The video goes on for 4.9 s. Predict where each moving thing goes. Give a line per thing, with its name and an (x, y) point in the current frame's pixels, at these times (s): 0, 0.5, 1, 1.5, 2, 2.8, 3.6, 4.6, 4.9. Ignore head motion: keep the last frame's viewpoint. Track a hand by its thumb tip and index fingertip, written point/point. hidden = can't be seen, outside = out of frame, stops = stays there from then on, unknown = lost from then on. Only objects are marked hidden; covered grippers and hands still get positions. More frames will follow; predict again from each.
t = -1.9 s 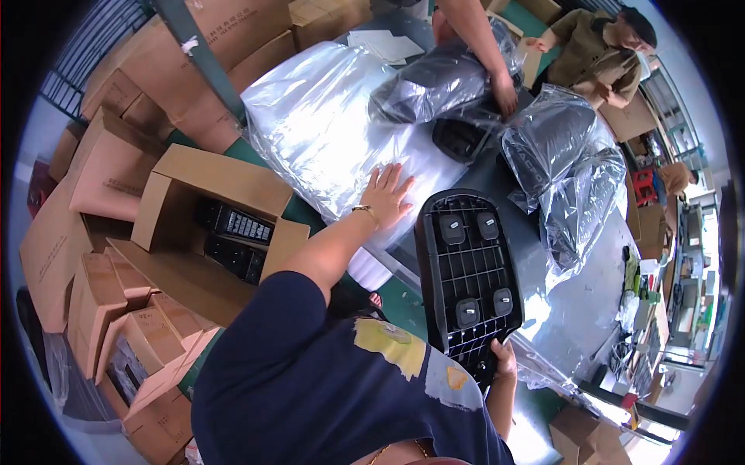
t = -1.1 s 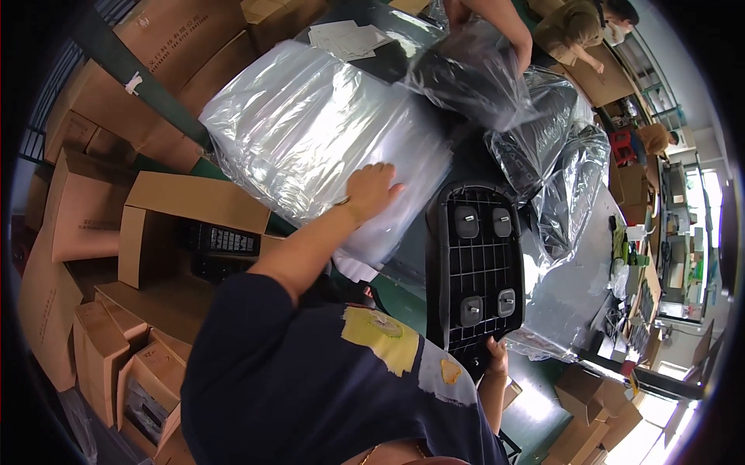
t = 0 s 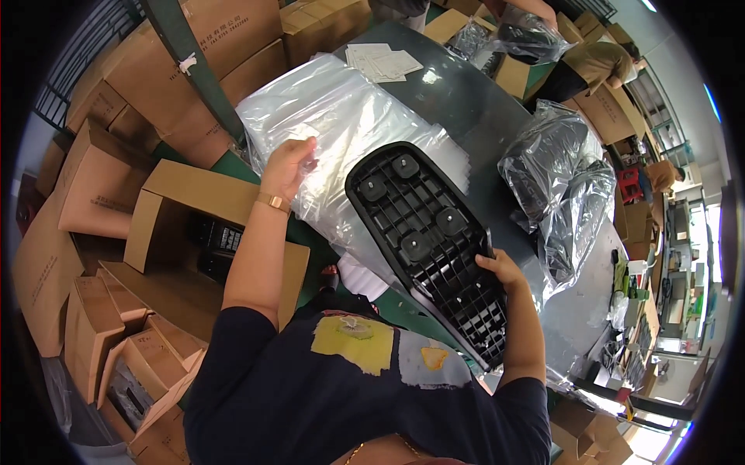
black bike seat: (435, 250) (433, 239) (433, 239) (433, 239) (446, 204) (430, 207) (474, 152) hidden hidden
clear plastic bag: (326, 139) (307, 127) (317, 121) (321, 122) (363, 110) (458, 167) (475, 133) hidden hidden
black bike seat: (214, 266) (214, 266) (214, 266) (214, 266) (214, 266) (214, 266) (214, 266) (232, 275) (236, 276)
left hand: (308, 140)/(308, 145) (376, 187)/(369, 185) (310, 170)/(303, 173) (352, 177)/(344, 181) (390, 163)/(374, 177) (425, 234)/(415, 230) (376, 287)/(377, 282) (264, 269)/(264, 268) (262, 278)/(263, 274)
right hand: (477, 258)/(471, 257) (402, 198)/(409, 167) (418, 139)/(419, 137) (415, 143)/(427, 148) (457, 118)/(465, 120) (422, 310)/(421, 310) (473, 208)/(468, 207) (419, 216)/(437, 205) (484, 223)/(481, 194)

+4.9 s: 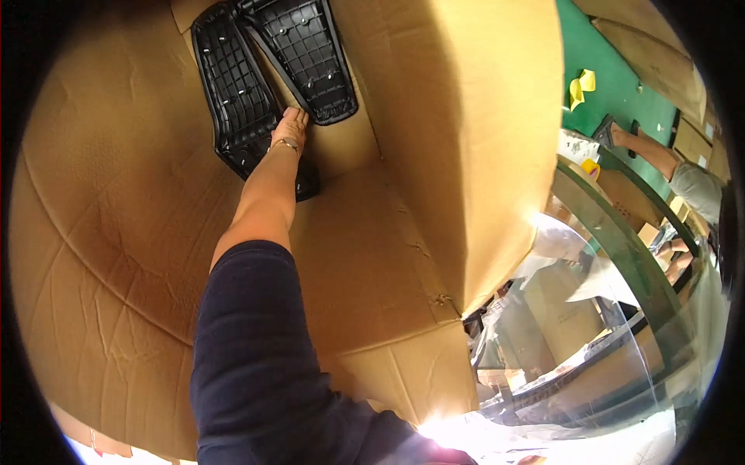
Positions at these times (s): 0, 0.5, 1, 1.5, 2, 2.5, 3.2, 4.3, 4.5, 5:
black bike seat: (247, 107) (299, 210) hidden hidden outside outside outside outside outside outside
left hand: (286, 139)/(291, 128) (252, 164)/(282, 128) unknown
right hand: (529, 428)/(550, 427) (535, 419)/(548, 413) (531, 417)/(543, 415) outside (485, 460)/outside (474, 436)/(492, 448) outside/(480, 455) (420, 440)/(423, 444) (417, 444)/(420, 443) outside

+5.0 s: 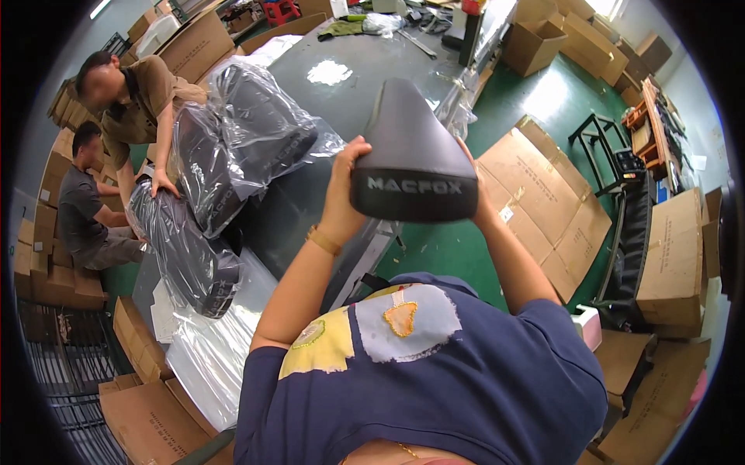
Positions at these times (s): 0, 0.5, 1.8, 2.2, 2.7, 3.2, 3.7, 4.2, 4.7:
black bike seat: (411, 153) (383, 141) (385, 137) (385, 137) (385, 137) (385, 137) (385, 137) (389, 140) (377, 139)
left hand: (376, 180)/(368, 149) (361, 217)/(357, 212) (353, 375)/(354, 372) (347, 398)/(347, 394) (344, 401)/(344, 397) (342, 389)/(346, 385) (354, 386)/(356, 381) (374, 374)/(376, 374) (360, 370)/(364, 371)
right hand: (442, 174)/(457, 139) (427, 161)/(428, 168) (454, 294)/(452, 286) (453, 310)/(450, 301) (441, 310)/(439, 302) (439, 296)/(438, 288) (423, 227)/(428, 208) (432, 161)/(437, 121) (412, 152)/(410, 115)

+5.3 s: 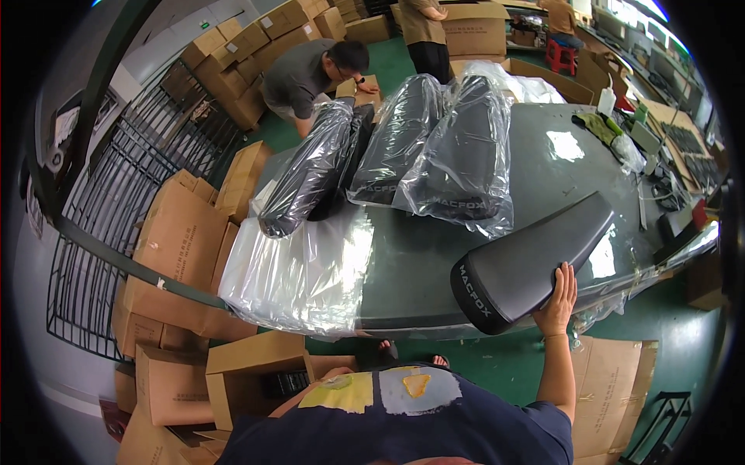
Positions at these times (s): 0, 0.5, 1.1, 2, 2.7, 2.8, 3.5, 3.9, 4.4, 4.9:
black bike seat: (531, 264) (479, 297) (483, 284) (462, 297) (462, 294) (461, 293) (374, 285) stops
clear plastic bag: (300, 270) (300, 270) (300, 270) (295, 275) (285, 271) (282, 272) (228, 287) (246, 286) (253, 284) (258, 279)
left hand: (347, 375)/(347, 377) (388, 333)/(386, 310) (415, 308)/(409, 313) (340, 273)/(338, 276) (306, 272)/(312, 275) (303, 274)/(309, 277) (209, 316)/(216, 315) (300, 301)/(291, 297) (291, 345)/(289, 350) (298, 322)/(299, 325)
right hand: (540, 298)/(562, 269) (503, 295)/(493, 273) (500, 247)/(501, 230) (489, 251)/(502, 250) (477, 259)/(482, 255) (477, 258)/(482, 256) (386, 245)/(396, 241) (298, 298)/(290, 281) (296, 260)/(294, 260) (307, 262)/(313, 258)

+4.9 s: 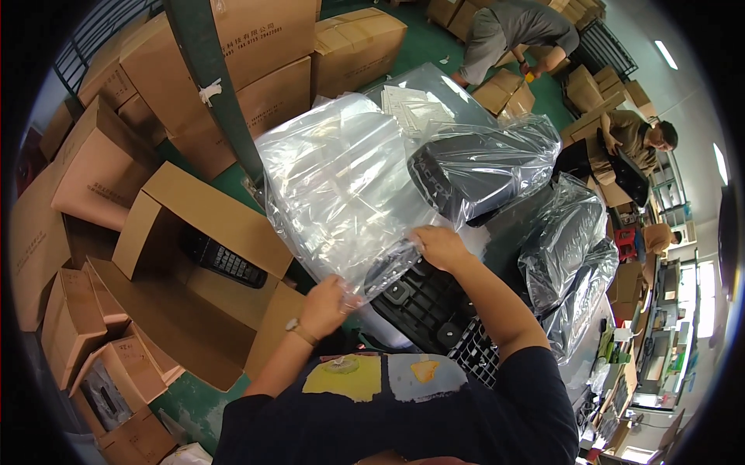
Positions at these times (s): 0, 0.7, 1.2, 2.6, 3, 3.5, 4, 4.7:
black bike seat: (433, 314) (433, 314) (406, 290) (417, 321) (432, 309) (546, 310) (565, 395) (573, 387)
clear plastic bag: (352, 209) (341, 187) (352, 187) (456, 333) (583, 422) (643, 422) (631, 427) (587, 409)
left hand: (353, 297)/(343, 291) (362, 287)/(343, 270) (346, 282)/(324, 250) (452, 281)/(445, 268) (569, 365)/(573, 350) (604, 403)/(608, 412) (610, 414)/(618, 409) (490, 458)/(496, 454)
right hand: (412, 239)/(417, 237) (411, 243)/(415, 237) (416, 224)/(413, 220) (467, 404)/(467, 381) (469, 404)/(459, 384) (500, 423)/(495, 398) (488, 453)/(498, 434) (526, 421)/(534, 410)

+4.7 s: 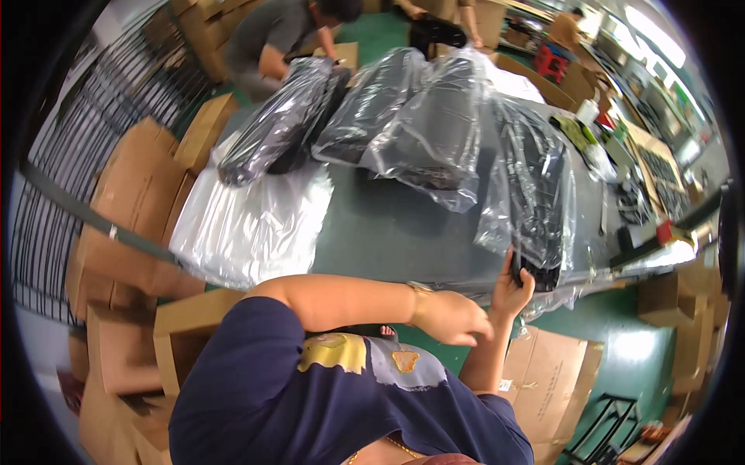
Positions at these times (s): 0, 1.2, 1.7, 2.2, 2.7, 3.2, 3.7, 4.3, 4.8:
black bike seat: (533, 192) hidden hidden hidden hidden hidden (505, 153) stops
clear plastic bag: (530, 186) hidden hidden hidden hidden hidden (506, 143) stops
black bike seat: (235, 345) (235, 345) (235, 345) (239, 341) (196, 350) (199, 349) (243, 340) (246, 301) (238, 326)
left hand: (474, 342)/(488, 334) (267, 363)/(269, 361) (292, 354)/(293, 355) (282, 341)/(286, 342) (234, 359)/(237, 356) (248, 377)/(260, 364) (211, 369)/(225, 341) (206, 315)/(215, 294) (185, 296)/(196, 270)
right hand: (525, 273)/(528, 254) (229, 267)/(218, 250) (218, 236)/(214, 206) (209, 217)/(204, 204) (216, 262)/(207, 232) (222, 349)/(229, 326) (331, 315)/(300, 298) (431, 297)/(432, 291) (436, 269)/(434, 242)

